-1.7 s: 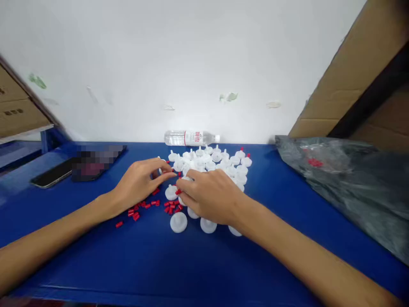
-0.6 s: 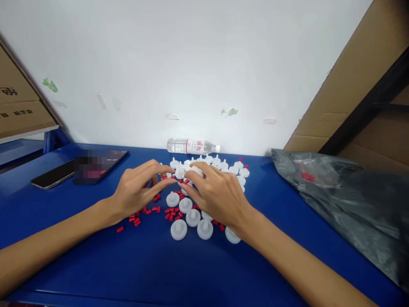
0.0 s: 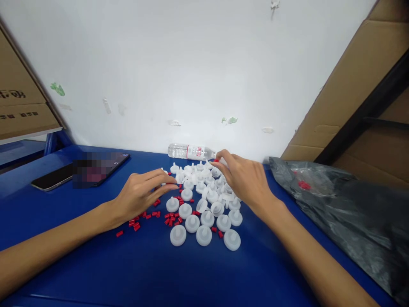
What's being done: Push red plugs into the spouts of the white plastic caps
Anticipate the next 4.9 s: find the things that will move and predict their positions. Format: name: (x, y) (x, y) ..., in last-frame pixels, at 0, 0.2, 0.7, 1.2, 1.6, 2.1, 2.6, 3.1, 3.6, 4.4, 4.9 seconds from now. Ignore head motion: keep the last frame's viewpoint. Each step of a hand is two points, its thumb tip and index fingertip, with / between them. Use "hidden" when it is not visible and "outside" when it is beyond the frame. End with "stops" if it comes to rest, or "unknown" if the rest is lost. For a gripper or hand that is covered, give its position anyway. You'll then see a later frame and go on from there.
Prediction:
white plastic cap: (222, 160) (230, 155) (260, 184) (251, 191) stops
small red plug: (217, 160) (224, 154) (255, 178) (255, 185) stops
white plastic cap: hidden hidden hidden (242, 178) (241, 179) (236, 165) (192, 182) (188, 188) (186, 196) (184, 196) hidden
left hand: (175, 187)/(176, 185) (173, 185)/(177, 182) (174, 188)/(179, 186) (175, 188)/(179, 187) (174, 190)/(180, 187) (174, 189)/(180, 188) (174, 198)/(182, 195) (175, 196)/(182, 195) (174, 195)/(180, 193) (175, 195)/(177, 193) (177, 196)/(179, 179)
right hand: (213, 163)/(219, 159) (223, 157)/(227, 155) (255, 175)/(259, 180) (246, 179)/(246, 180) (239, 182)/(240, 184) (233, 165)/(231, 163) (198, 191)/(191, 185) (190, 198)/(183, 182) (187, 199)/(179, 186) (193, 198)/(174, 185) (188, 200)/(167, 188)

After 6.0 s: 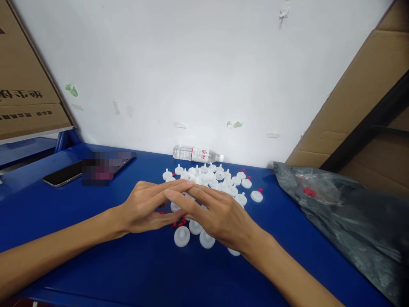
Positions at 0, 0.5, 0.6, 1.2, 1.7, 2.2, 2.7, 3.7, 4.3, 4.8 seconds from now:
left hand: (185, 207)/(192, 182) (185, 206)/(192, 182) (185, 206)/(192, 182) (184, 209)/(190, 185) (185, 207)/(192, 185) (185, 208)/(193, 186) (185, 210)/(194, 187) (184, 210)/(192, 187) (182, 203)/(180, 204) (184, 202)/(188, 197)
right hand: (191, 205)/(170, 195) (191, 204)/(170, 195) (191, 204)/(171, 195) (191, 204)/(170, 195) (190, 205)/(169, 196) (193, 205)/(170, 197) (194, 204)/(169, 198) (190, 207)/(171, 197) (196, 198)/(184, 197) (214, 180)/(209, 176)

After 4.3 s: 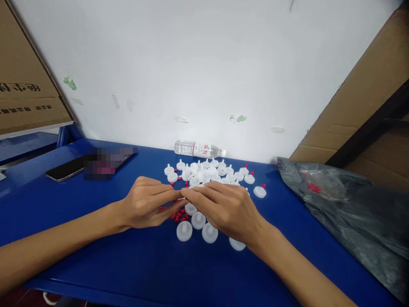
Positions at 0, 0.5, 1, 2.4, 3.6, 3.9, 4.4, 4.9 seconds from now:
white plastic cap: hidden (218, 170) (251, 165) (248, 174) (247, 184) stops
small red plug: hidden (211, 174) (242, 160) hidden (250, 178) stops
white plastic cap: hidden hidden hidden (192, 206) (194, 206) (195, 206) (200, 189) (199, 192)
left hand: (183, 198)/(182, 199) (186, 197)/(190, 192) (187, 202)/(194, 200) (190, 213)/(193, 207) (186, 204)/(192, 206) (187, 208)/(191, 205) (189, 221)/(186, 213) (187, 208)/(188, 210)
right hand: (198, 193)/(186, 192) (216, 175)/(211, 170) (241, 162)/(244, 161) (241, 165)/(240, 168) (195, 202)/(197, 201) (196, 200)/(199, 200) (203, 187)/(203, 187) (200, 191)/(201, 192)

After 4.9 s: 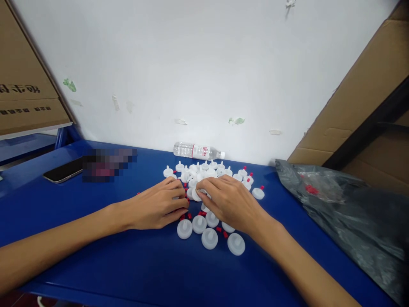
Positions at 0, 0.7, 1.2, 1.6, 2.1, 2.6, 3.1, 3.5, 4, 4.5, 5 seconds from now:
white plastic cap: (197, 194) (195, 204) (194, 207) (194, 206) (195, 207) (194, 208) (194, 209) (194, 210) (195, 209) (194, 209) (195, 203)
right hand: (199, 193)/(200, 193) (196, 200)/(198, 201) (196, 202)/(198, 203) (196, 202)/(199, 204) (195, 203)/(198, 204) (194, 204)/(197, 204) (195, 204)/(198, 205) (195, 204)/(198, 205) (195, 205)/(199, 206) (195, 204)/(199, 206) (196, 199)/(200, 201)

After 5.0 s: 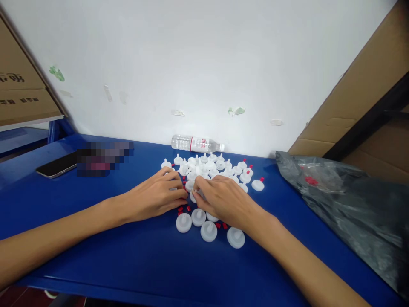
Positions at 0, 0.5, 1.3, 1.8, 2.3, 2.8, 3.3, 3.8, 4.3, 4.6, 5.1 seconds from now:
white plastic cap: (194, 195) (198, 191) (193, 185) (193, 185) (192, 185) (192, 187) (191, 188) hidden hidden hidden hidden
left hand: (186, 201)/(184, 201) (185, 200)/(186, 200) (183, 195)/(185, 199) (185, 192)/(186, 194) (181, 190)/(189, 189) (184, 196)/(189, 195) (184, 198)/(188, 195) (185, 201)/(190, 199) stops
right hand: (195, 192)/(199, 193) (196, 191)/(194, 191) (201, 188)/(192, 188) (199, 189)/(191, 187) (202, 188)/(191, 186) (199, 191)/(191, 188) (198, 193)/(192, 190) (197, 196)/(194, 194) (198, 197)/(194, 196) (195, 199)/(193, 198) (193, 204)/(197, 201)

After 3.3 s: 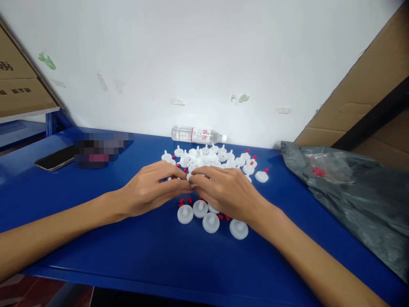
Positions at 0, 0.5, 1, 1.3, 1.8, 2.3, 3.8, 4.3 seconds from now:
left hand: (185, 190)/(189, 187) (186, 193)/(191, 191) (188, 197)/(190, 193) (187, 196)/(189, 192) (188, 194)/(193, 193) (189, 191)/(191, 190) (186, 187)/(189, 184) (181, 175)/(184, 170)
right hand: (199, 185)/(193, 182) (198, 187)/(195, 186) (199, 189)/(195, 188) (196, 191)/(194, 189) (194, 196)/(199, 193) (197, 189)/(199, 188) (197, 180)/(194, 169) (196, 181)/(194, 173)

